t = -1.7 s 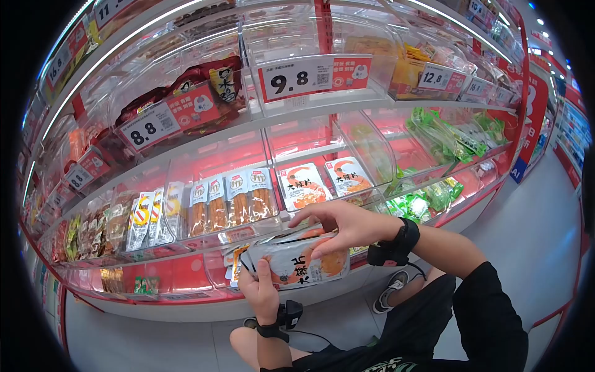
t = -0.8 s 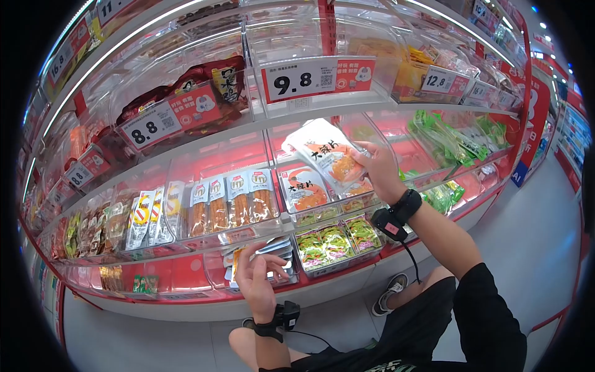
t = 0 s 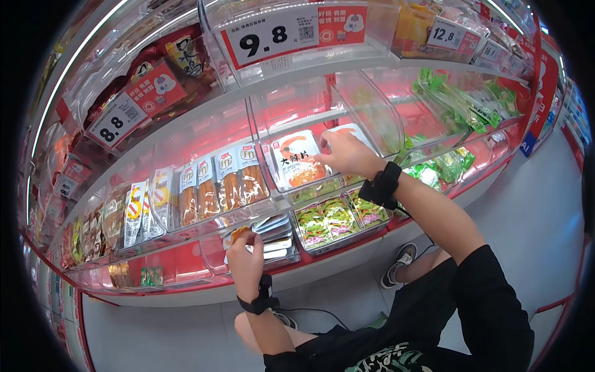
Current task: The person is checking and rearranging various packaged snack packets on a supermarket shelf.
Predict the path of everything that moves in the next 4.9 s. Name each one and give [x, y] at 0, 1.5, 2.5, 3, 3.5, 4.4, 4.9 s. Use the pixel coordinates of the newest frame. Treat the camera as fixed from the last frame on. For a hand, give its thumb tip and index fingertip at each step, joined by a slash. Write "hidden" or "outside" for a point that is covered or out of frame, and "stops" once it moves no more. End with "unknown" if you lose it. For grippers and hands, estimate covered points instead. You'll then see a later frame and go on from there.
white and orange spicy slice packet: hidden [301, 218] [304, 204] [322, 140] [348, 151] [343, 167] [364, 126]
left hand: [261, 237]/[255, 235] [289, 222]/[285, 208] [277, 227]/[274, 218] [269, 225]/[266, 221] [261, 234]/[255, 220] [264, 252]/[260, 248] [274, 239]/[267, 220]
right hand: [318, 158]/[327, 149] [316, 176]/[301, 158] [315, 178]/[317, 172] [364, 135]/[350, 120] [389, 143]/[375, 124] [379, 153]/[367, 140] [382, 133]/[388, 107]

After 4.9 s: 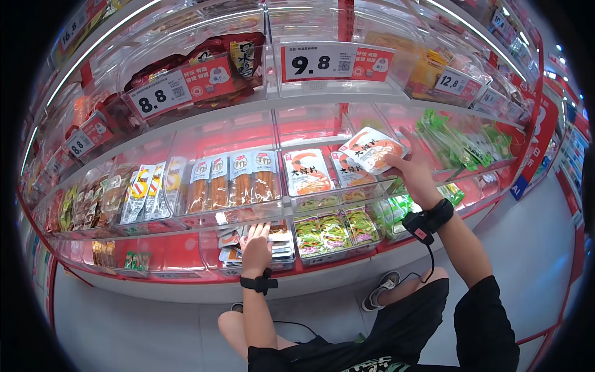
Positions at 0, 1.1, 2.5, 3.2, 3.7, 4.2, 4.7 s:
white and orange spicy slice packet: [373, 151] [352, 169] [357, 163] [353, 165] stops
left hand: [271, 244]/[268, 225] [267, 241]/[267, 238] [279, 253]/[273, 232] stops
right hand: [388, 158]/[394, 138] [347, 183]/[358, 183] [367, 160]/[369, 143] [357, 187]/[340, 170] [357, 188]/[364, 182] [343, 180]/[360, 181] [344, 175]/[360, 183]

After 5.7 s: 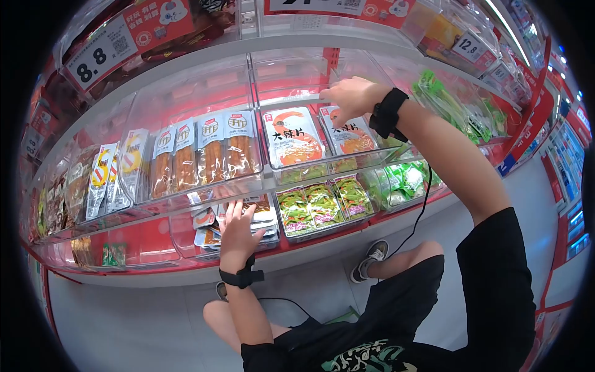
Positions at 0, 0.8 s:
right hand: [337, 127]/[329, 101] [329, 142]/[331, 116]

